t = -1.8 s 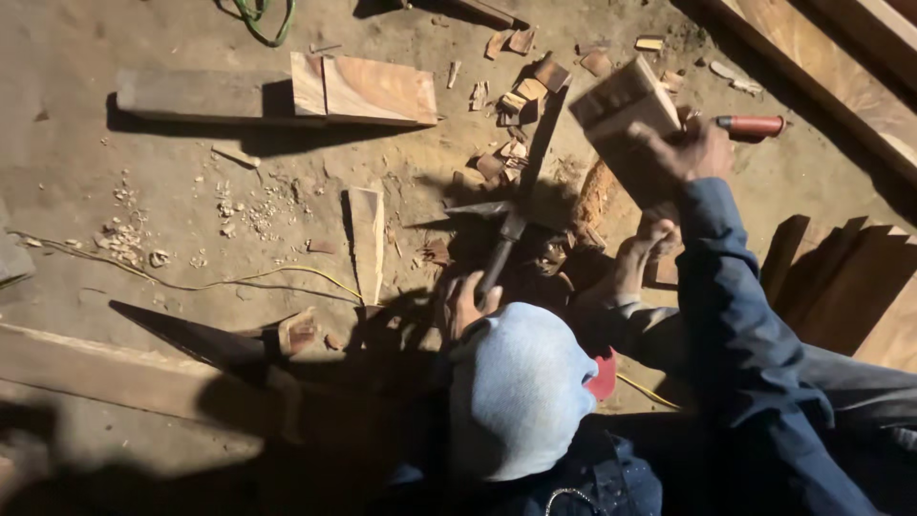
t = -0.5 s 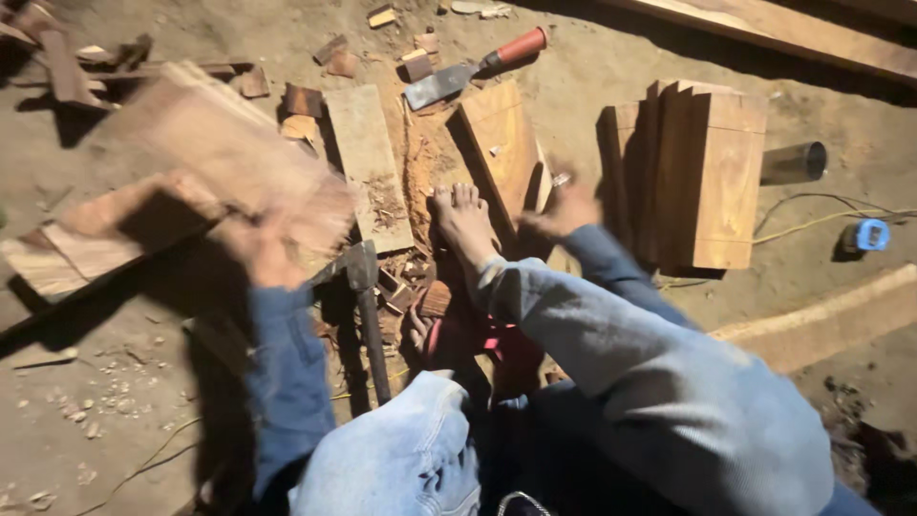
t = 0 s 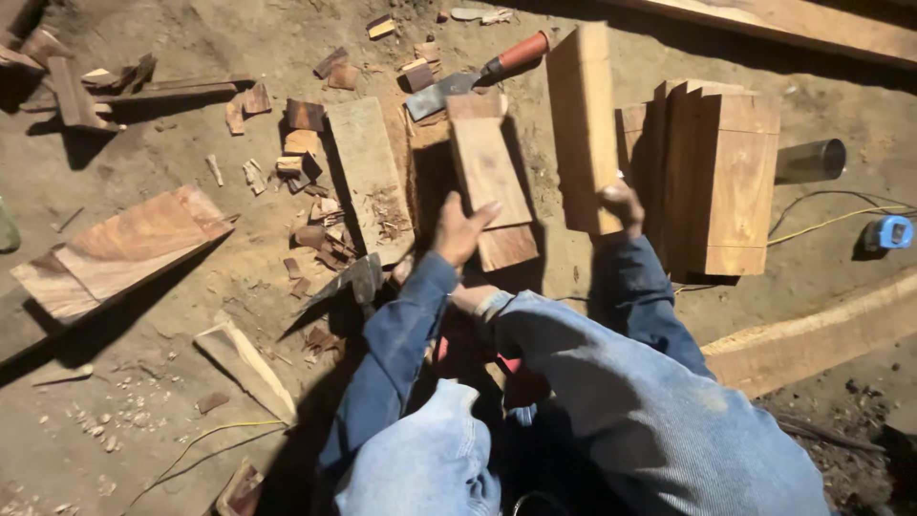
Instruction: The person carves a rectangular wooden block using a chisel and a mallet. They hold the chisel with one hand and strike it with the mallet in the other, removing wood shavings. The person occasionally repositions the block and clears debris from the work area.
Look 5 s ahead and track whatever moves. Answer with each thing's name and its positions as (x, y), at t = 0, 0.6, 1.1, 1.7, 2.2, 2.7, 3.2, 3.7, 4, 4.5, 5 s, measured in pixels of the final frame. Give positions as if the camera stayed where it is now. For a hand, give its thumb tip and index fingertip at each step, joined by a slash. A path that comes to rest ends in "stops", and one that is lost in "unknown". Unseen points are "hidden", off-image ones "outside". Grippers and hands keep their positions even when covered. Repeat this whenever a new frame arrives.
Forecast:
reddish wooden block with notched ends: (490, 179) (513, 210) stops
yellowish rectangular wooden block: (585, 126) (505, 148) (461, 181) (453, 181) stops
chisel with red handle: (480, 76) (480, 76) (480, 76) (480, 76) (480, 76) (480, 76) (491, 71) (441, 22) (298, 100) (383, 107) (382, 76)
steel-headed adze hammer with dark handle: (361, 284) (361, 284) (361, 284) (361, 284) (372, 278) (377, 273) (371, 280) (238, 283) (141, 350) (170, 323) (143, 274)
left hand: (497, 208)/(467, 197) (433, 193)/(376, 145) (380, 212)/(387, 177) (360, 227)/(330, 186) (392, 332)/(358, 321) (404, 330)/(382, 318) (390, 291)/(387, 308) (310, 305)/(315, 297) (247, 293)/(255, 282) (282, 283)/(277, 279) (263, 280)/(246, 235)
right hand: (608, 189)/(581, 156) (479, 247)/(446, 205) (460, 243)/(465, 215) (532, 211)/(551, 177) (554, 187)/(575, 153) (567, 83)/(578, 47) (528, 45)/(535, 20) (413, 161)/(399, 133) (333, 106)/(299, 83) (344, 103)/(357, 85) (332, 101)/(352, 101)

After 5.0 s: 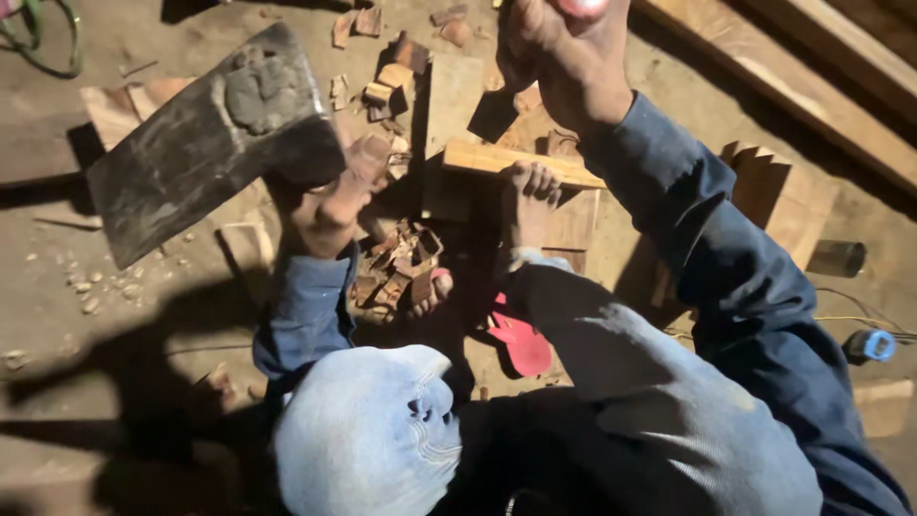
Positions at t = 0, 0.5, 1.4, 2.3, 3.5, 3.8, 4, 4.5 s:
chisel with red handle: (570, 26) (514, 45) (472, 87) (445, 111) (433, 131) (446, 146) (421, 149) (423, 261)
steel-headed adze hammer with dark handle: (244, 136) (224, 186) (108, 264) (149, 58) (217, 202) (455, 148) (445, 94) (271, 223)
left hand: (344, 185)/(340, 140) (354, 202)/(353, 185) (235, 247)/(237, 239) (25, 165)/(45, 132) (116, 175)/(103, 156) (393, 212)/(381, 194) (363, 210)/(348, 195) (238, 203)/(200, 203)
right hand: (523, 30)/(525, 41) (465, 46)/(484, 57) (426, 107)/(446, 90) (418, 145)/(431, 108) (424, 162)/(428, 138) (424, 151)/(413, 125) (411, 173)/(416, 137) (426, 311)/(397, 286)

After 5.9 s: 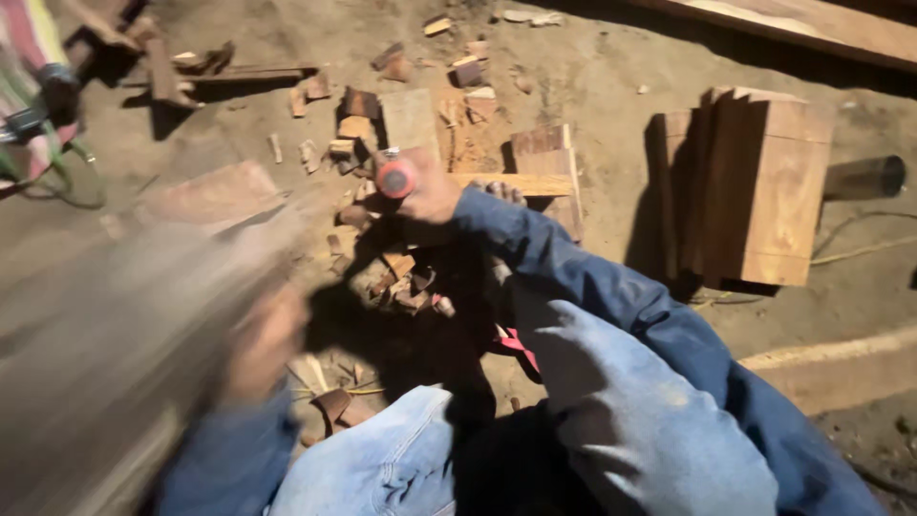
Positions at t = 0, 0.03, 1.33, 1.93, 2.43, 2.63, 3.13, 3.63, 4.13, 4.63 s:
yellowish rectangular wooden block: (502, 185) (502, 185) (502, 185) (502, 185) (502, 185) (502, 185) (484, 177) (484, 151) (488, 155) (477, 171)
chisel with red handle: (397, 179) (400, 180) (399, 244) (395, 251) (411, 289) (400, 267) stops
steel-headed adze hammer with dark handle: (143, 330) (259, 270) (152, 294) (140, 293) (129, 299) (128, 302) (128, 303) (114, 318) (141, 303) (153, 294)
left hand: (276, 269)/(252, 254) (315, 253)/(289, 240) (271, 241)/(239, 254) (262, 244)/(235, 261) (248, 254)/(215, 260) (246, 257)/(211, 258) (253, 255)/(214, 266) (239, 263)/(202, 275) (270, 250)/(228, 251) (281, 242)/(249, 248)
right hand: (383, 202)/(381, 180) (386, 202)/(379, 175) (388, 260)/(382, 240) (382, 271)/(376, 244) (414, 286)/(399, 280) (423, 259)/(393, 252) (552, 194)/(552, 169) (547, 151)/(547, 146) (559, 165)/(570, 142) (569, 156)/(572, 123)

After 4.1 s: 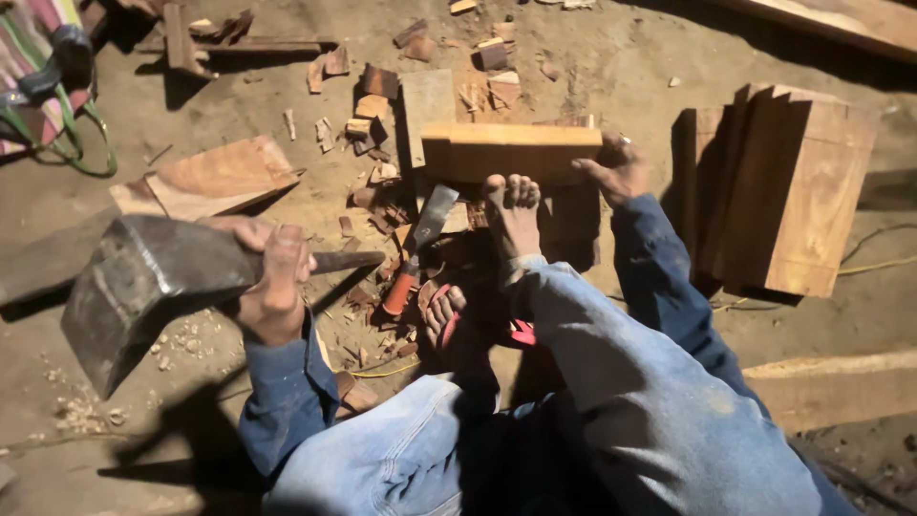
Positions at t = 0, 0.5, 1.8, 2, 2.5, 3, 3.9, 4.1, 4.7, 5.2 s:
yellowish rectangular wooden block: (512, 149) (514, 159) (545, 168) stops
chisel with red handle: (418, 251) (418, 251) (441, 97) (444, 64) (452, 67) (445, 71) (459, 64) (453, 71) (440, 110) (430, 114)
steel-headed adze hammer with dark handle: (158, 280) (170, 272) (192, 242) (197, 244) (183, 257) (174, 263) (186, 255) (191, 254) outside outside
left hand: (289, 233)/(247, 231) (301, 226)/(269, 230) (321, 210)/(331, 189) (324, 213)/(335, 197) (318, 217)/(313, 215) (315, 215)/(292, 239) (322, 215)/(310, 221) (321, 219)/(313, 223) (57, 246)/(114, 177) (247, 242)/(230, 209)
right hand: (581, 163)/(594, 140) (595, 154)/(600, 120) (426, 150)/(406, 114) (407, 83)/(410, 79) (390, 75)/(410, 84) (383, 84)/(398, 95) (420, 55)/(428, 77) (399, 77)/(406, 88) (404, 143)/(419, 125) (397, 150)/(410, 129)

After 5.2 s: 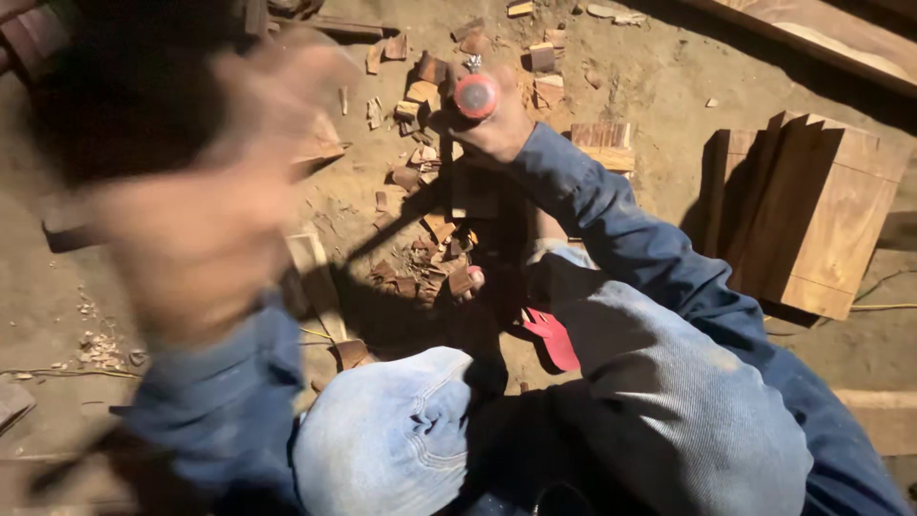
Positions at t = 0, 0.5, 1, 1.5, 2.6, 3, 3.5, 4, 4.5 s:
chisel with red handle: (476, 97) (467, 111) (462, 135) (483, 137) (496, 131) (470, 142) (466, 200) (563, 84) (547, 96)
steel-headed adze hammer with dark handle: (129, 86) (332, 78) (367, 118) (424, 121) (433, 137) (317, 144) (335, 129) (278, 138) (279, 133)
left hand: (328, 147)/(313, 122) (386, 152)/(371, 149) (404, 170)/(390, 171) (420, 162)/(413, 152) (418, 162)/(404, 153) (406, 149)/(401, 130) (414, 149)/(395, 128) (386, 129)/(377, 109) (387, 133)/(379, 110)
right hand: (441, 125)/(455, 108) (452, 128)/(441, 94) (442, 161)/(433, 131) (465, 149)/(450, 120) (469, 136)/(459, 113) (466, 166)/(461, 138) (456, 197)/(457, 188) (496, 135)/(506, 124) (496, 145)/(500, 140)

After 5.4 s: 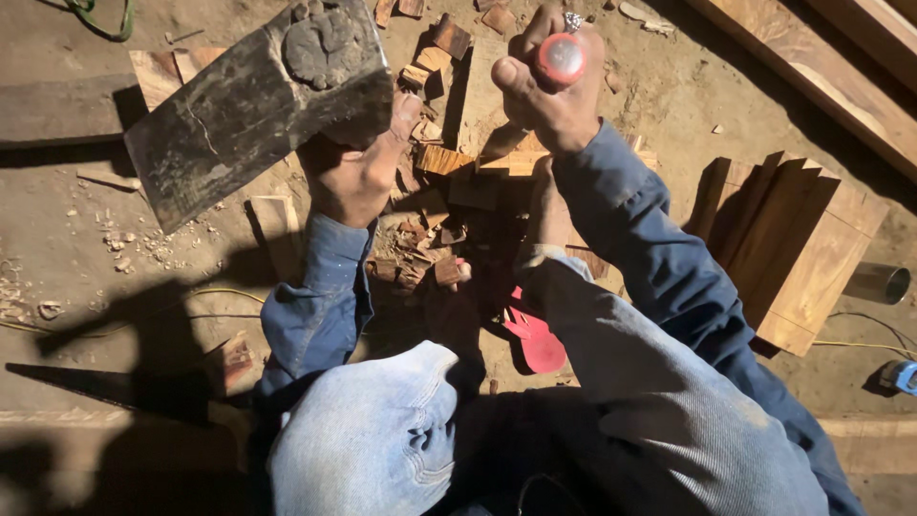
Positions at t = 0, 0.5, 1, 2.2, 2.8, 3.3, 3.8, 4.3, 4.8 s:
chisel with red handle: (556, 69) (543, 71) (500, 98) (498, 116) (490, 146) (496, 130) (497, 138) (511, 135) (511, 135)
steel-headed adze hammer with dark handle: (272, 103) (274, 110) (12, 64) (79, 38) (446, 117) (388, 122) (410, 130) (296, 134) (265, 108)
left hand: (408, 114)/(403, 97) (413, 134)/(410, 119) (244, 39)/outside (410, 105)/(366, 59) (423, 164)/(406, 145) (394, 117)/(393, 107) (440, 160)/(445, 123) (408, 126)/(403, 110) (381, 116)/(377, 94)
right hand: (504, 67)/(535, 64) (479, 83)/(513, 82) (448, 119)/(480, 106) (463, 138)/(479, 116) (475, 148)/(474, 110) (472, 147)/(470, 105) (465, 158)/(463, 101) (530, 169)/(532, 106) (758, 499)/(683, 458)

